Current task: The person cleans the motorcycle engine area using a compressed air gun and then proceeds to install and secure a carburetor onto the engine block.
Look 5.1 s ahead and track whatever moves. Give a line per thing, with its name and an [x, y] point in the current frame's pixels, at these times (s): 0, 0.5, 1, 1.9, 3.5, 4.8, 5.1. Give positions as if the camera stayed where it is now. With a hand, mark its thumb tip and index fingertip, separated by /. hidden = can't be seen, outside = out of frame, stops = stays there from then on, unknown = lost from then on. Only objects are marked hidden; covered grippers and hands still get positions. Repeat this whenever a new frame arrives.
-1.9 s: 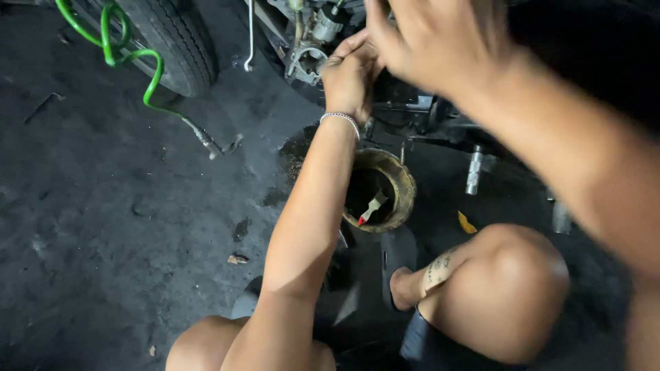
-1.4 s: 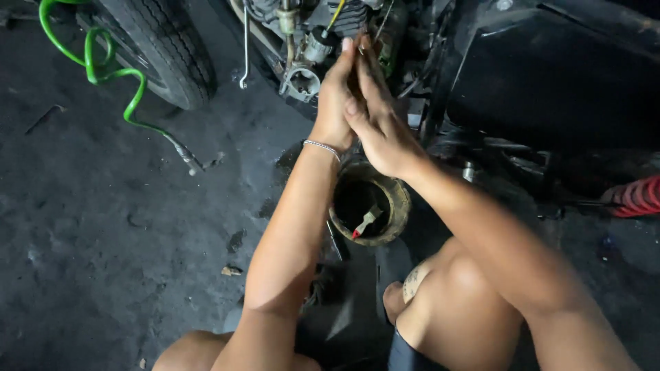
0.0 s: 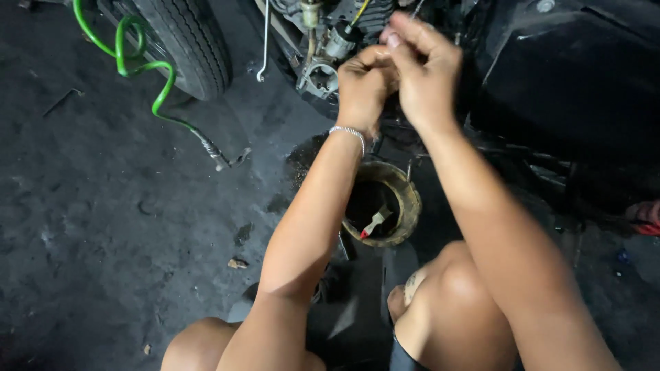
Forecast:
left hand: [399, 71]/[408, 55] [394, 51]/[397, 35] [396, 54]/[420, 8] [342, 7]/outside [396, 60]/[404, 55] [398, 65]/[408, 55] [407, 64]/[410, 62]
right hand: [394, 36]/[393, 17] [391, 12]/[393, 21] [412, 12]/[411, 42] [385, 101]/[391, 54] unknown

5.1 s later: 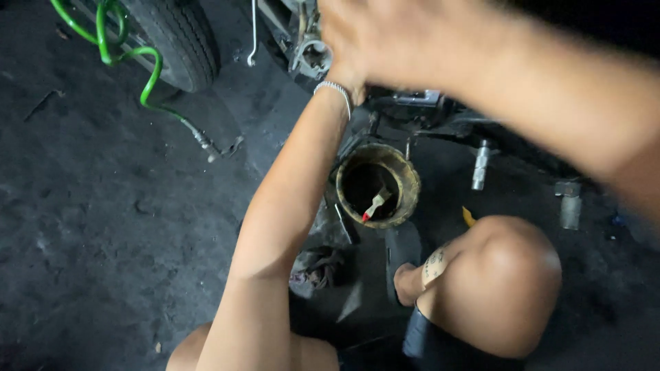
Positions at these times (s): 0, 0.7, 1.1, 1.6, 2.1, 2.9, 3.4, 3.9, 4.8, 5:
metal air blow gun with green coiled hose: [210, 149] [210, 149] [210, 149] [241, 127] [296, 193] [361, 197] [416, 183] [283, 238] [277, 235] [275, 233]
left hand: [404, 32]/[406, 30] [304, 112]/[302, 111] [175, 109]/[145, 90] [214, 90]/[227, 102] [220, 176]/[235, 189] [170, 154]/[177, 149] [249, 152]/[255, 151] [132, 155]/[148, 127] [185, 165]/[195, 155] [155, 180]/[195, 134]
right hand: [346, 53]/[348, 37] [369, 142]/[363, 135] [364, 164]/[354, 157] [285, 156]/[294, 177] [307, 173]/[301, 180] [388, 141]/[342, 144] [400, 165]/[375, 119] [318, 202]/[276, 193] [312, 223]/[283, 197] [312, 213]/[287, 199]

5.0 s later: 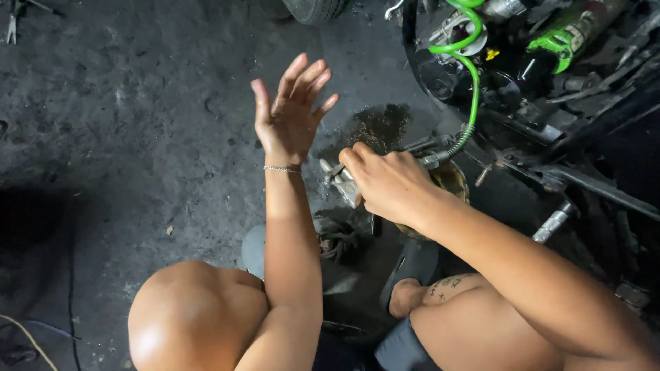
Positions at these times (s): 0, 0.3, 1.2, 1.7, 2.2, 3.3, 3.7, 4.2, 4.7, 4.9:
metal air blow gun with green coiled hose: [346, 185] [344, 189] [347, 162] [340, 185] [342, 167] [333, 182] [334, 175] [346, 169] [350, 162] [347, 167]
left hand: [254, 84]/[307, 59] [259, 93]/[293, 67] [330, 88]/[312, 53] [327, 85]/[312, 52] [327, 93]/[318, 56] [333, 130]/[359, 87] [336, 127]/[358, 90] [334, 122]/[354, 95] [322, 97]/[318, 86] [314, 86]/[322, 75]
right hand: [366, 186]/[352, 162] [363, 193]/[351, 165] [360, 168]/[358, 141] [361, 192]/[344, 161] [361, 164]/[351, 135] [349, 178]/[338, 151] [340, 187]/[343, 150] [351, 180]/[356, 143] [368, 167]/[360, 136] [365, 169]/[343, 131]

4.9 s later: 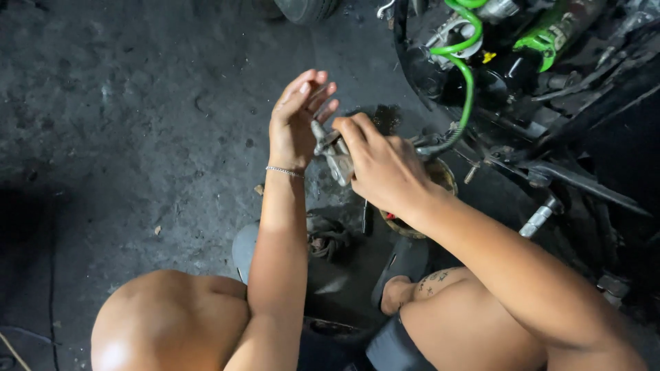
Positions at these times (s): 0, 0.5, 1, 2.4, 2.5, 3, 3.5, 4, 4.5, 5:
metal air blow gun with green coiled hose: [339, 163] [546, 138] [490, 127] [462, 209] [468, 220] [453, 206] [423, 174] [439, 190] [441, 188] [429, 177]
left hand: [307, 83]/[315, 72] [344, 94]/[306, 51] [425, 125]/[420, 39] [420, 204]/[466, 150] [429, 213]/[475, 163] [414, 202]/[449, 159] [384, 175]/[416, 120] [394, 184]/[438, 136] [394, 185]/[435, 139] [387, 175]/[422, 122]
right hand: [357, 164]/[335, 126] [498, 107]/[580, 34] [432, 106]/[486, 60] [546, 28]/[490, 34] [547, 28]/[491, 34] [547, 30]/[490, 35] [518, 33]/[460, 53] [553, 28]/[463, 22] [488, 50]/[437, 56] [461, 61]/[428, 68]

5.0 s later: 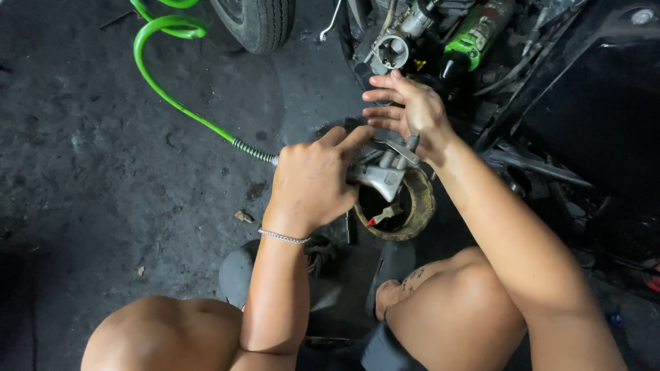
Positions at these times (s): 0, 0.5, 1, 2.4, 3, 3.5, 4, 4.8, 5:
metal air blow gun with green coiled hose: [382, 179] [387, 184] [386, 182] [351, 120] [458, 91] [388, 99] [352, 116] [361, 111] [365, 114]
left hand: [343, 183]/[368, 131] [345, 189]/[374, 137] [345, 185]/[372, 135] [331, 144]/[306, 65] [260, 112]/[217, 105] [269, 99]/[283, 115] [289, 115]/[305, 124] [311, 116]/[321, 127] [325, 115]/[328, 127]
right hand: [395, 71]/[370, 80] [399, 69]/[390, 68] [394, 69]/[390, 64] [367, 164]/[331, 105] [419, 87]/[410, 115] [351, 130]/[355, 110] [330, 148]/[331, 150] [349, 142]/[349, 138] [355, 143]/[354, 136]

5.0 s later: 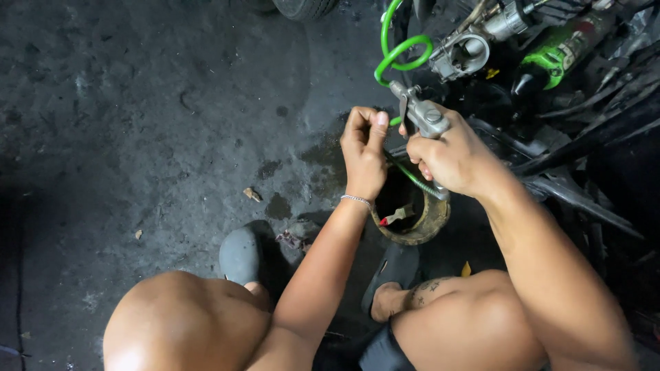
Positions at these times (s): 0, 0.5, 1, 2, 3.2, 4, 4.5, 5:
metal air blow gun with green coiled hose: [428, 121] [425, 117] [444, 114] [427, 119] [509, 132] [394, 188] [316, 189] [233, 67]
left hand: [382, 113]/[380, 127] [398, 123]/[391, 136] [398, 131]/[391, 143] [397, 141]/[390, 154] [342, 91]/[310, 67] [371, 93]/[379, 84] [349, 142]/[349, 132] [249, 56]/[240, 60]
right hand: [411, 151]/[411, 143] [413, 156]/[412, 154] [428, 155]/[422, 150] [426, 161]/[426, 159] [444, 130]/[461, 88] [388, 157]/[372, 147] [341, 178]/[334, 180] [434, 168]/[426, 167]

